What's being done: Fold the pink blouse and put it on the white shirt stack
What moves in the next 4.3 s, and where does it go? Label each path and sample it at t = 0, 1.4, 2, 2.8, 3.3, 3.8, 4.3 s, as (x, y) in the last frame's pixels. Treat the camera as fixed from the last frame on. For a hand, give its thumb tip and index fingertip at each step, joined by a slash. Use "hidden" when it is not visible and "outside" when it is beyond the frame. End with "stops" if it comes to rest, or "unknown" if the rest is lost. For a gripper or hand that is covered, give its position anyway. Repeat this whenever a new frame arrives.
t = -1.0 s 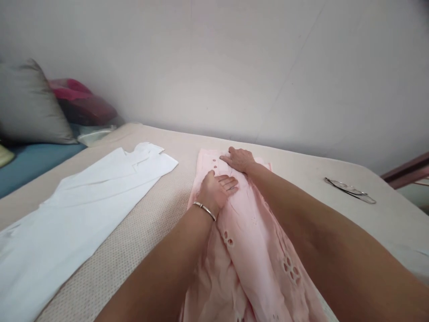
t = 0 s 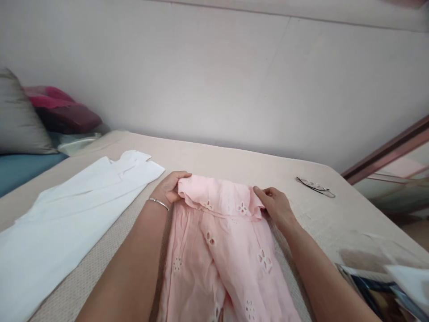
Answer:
pink blouse: (223, 250) (223, 256) (224, 259) (221, 258) (224, 260) (229, 294) outside
left hand: (192, 175)/(193, 174) (193, 174)/(185, 180) (190, 173)/(184, 183) (190, 179)/(184, 184) (220, 195)/(217, 179) (209, 233)/(207, 209) unknown
right hand: (258, 186)/(262, 194) (256, 184)/(259, 185) (255, 190)/(261, 185) (257, 188)/(257, 182) (231, 201)/(231, 183) (261, 270)/(254, 237) unknown

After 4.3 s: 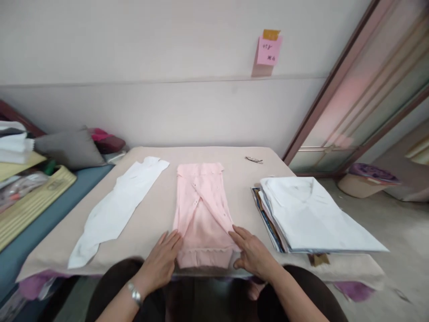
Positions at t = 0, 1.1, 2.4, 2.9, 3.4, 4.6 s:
pink blouse: (202, 215) (202, 217) (199, 217) (203, 203) stops
left hand: (169, 262)/(186, 240) (174, 248)/(181, 248) (169, 231)/(173, 230) (183, 186)/(180, 194) (179, 187)/(180, 186) (191, 198)/(189, 197)
right hand: (237, 264)/(230, 233) (226, 241)/(226, 242) (237, 228)/(235, 234) (221, 183)/(224, 184) (222, 182)/(221, 184) (207, 218)/(210, 203)

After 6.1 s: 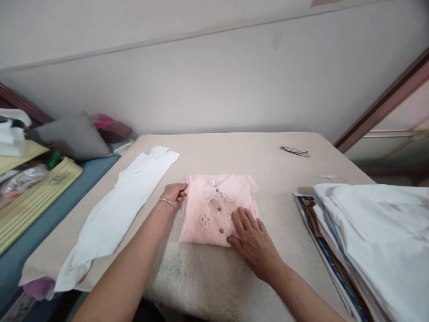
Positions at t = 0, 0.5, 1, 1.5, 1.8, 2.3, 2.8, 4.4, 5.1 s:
left hand: (186, 188)/(185, 193) (183, 191)/(184, 191) (192, 191)/(186, 198) (190, 190)/(185, 197) (184, 202)/(181, 208) (185, 207)/(179, 209) (190, 207)/(186, 212) (191, 189)/(186, 196) (188, 189)/(188, 190)
right hand: (230, 236)/(231, 215) (232, 230)/(234, 215) (260, 190)/(259, 190) (252, 188)/(251, 191) (257, 197)/(255, 202) (246, 202)/(257, 214) (244, 203)/(254, 214) (245, 196)/(249, 205) (252, 191)/(252, 198)

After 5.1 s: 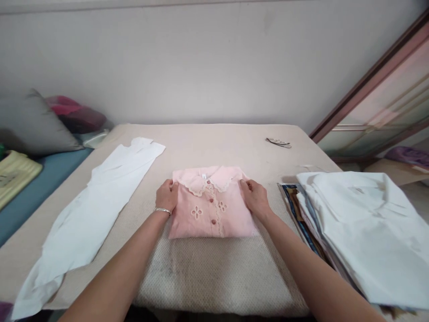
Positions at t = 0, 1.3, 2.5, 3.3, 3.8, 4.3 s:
left hand: (176, 184)/(177, 185) (181, 197)/(175, 199) (238, 182)/(233, 177) (242, 180)/(240, 183) (190, 190)/(188, 191) (188, 199)/(186, 187)
right hand: (242, 182)/(241, 189) (243, 198)/(248, 209) (251, 184)/(251, 174) (248, 180)/(244, 184) (254, 188)/(253, 195) (239, 190)/(241, 183)

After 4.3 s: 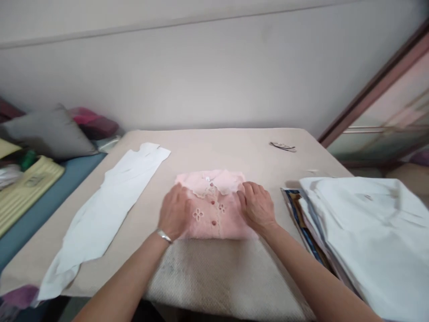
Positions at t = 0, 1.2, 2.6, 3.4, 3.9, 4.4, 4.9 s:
pink blouse: (213, 205) (214, 206) (212, 205) (211, 204) (305, 227) (407, 239) (408, 242)
left hand: (191, 202)/(189, 190) (181, 181)/(181, 184) (173, 197)/(171, 198) (187, 192)/(185, 193) (269, 181)/(250, 173) (367, 223)/(344, 222) (402, 273)/(358, 258)
right hand: (240, 195)/(243, 187) (240, 204)/(246, 200) (248, 198)/(255, 203) (243, 192)/(243, 199) (393, 185)/(377, 189) outside outside

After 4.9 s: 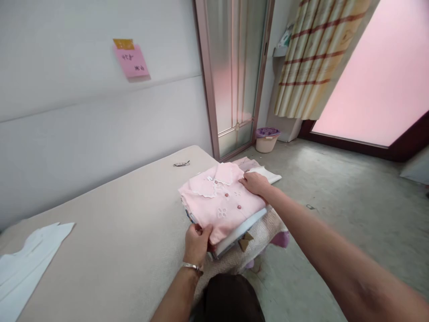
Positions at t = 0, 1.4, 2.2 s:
left hand: (211, 221)/(205, 225) (210, 202)/(195, 190) (211, 202)/(195, 190)
right hand: (241, 178)/(246, 179) (228, 168)/(231, 171) (241, 160)/(240, 165)

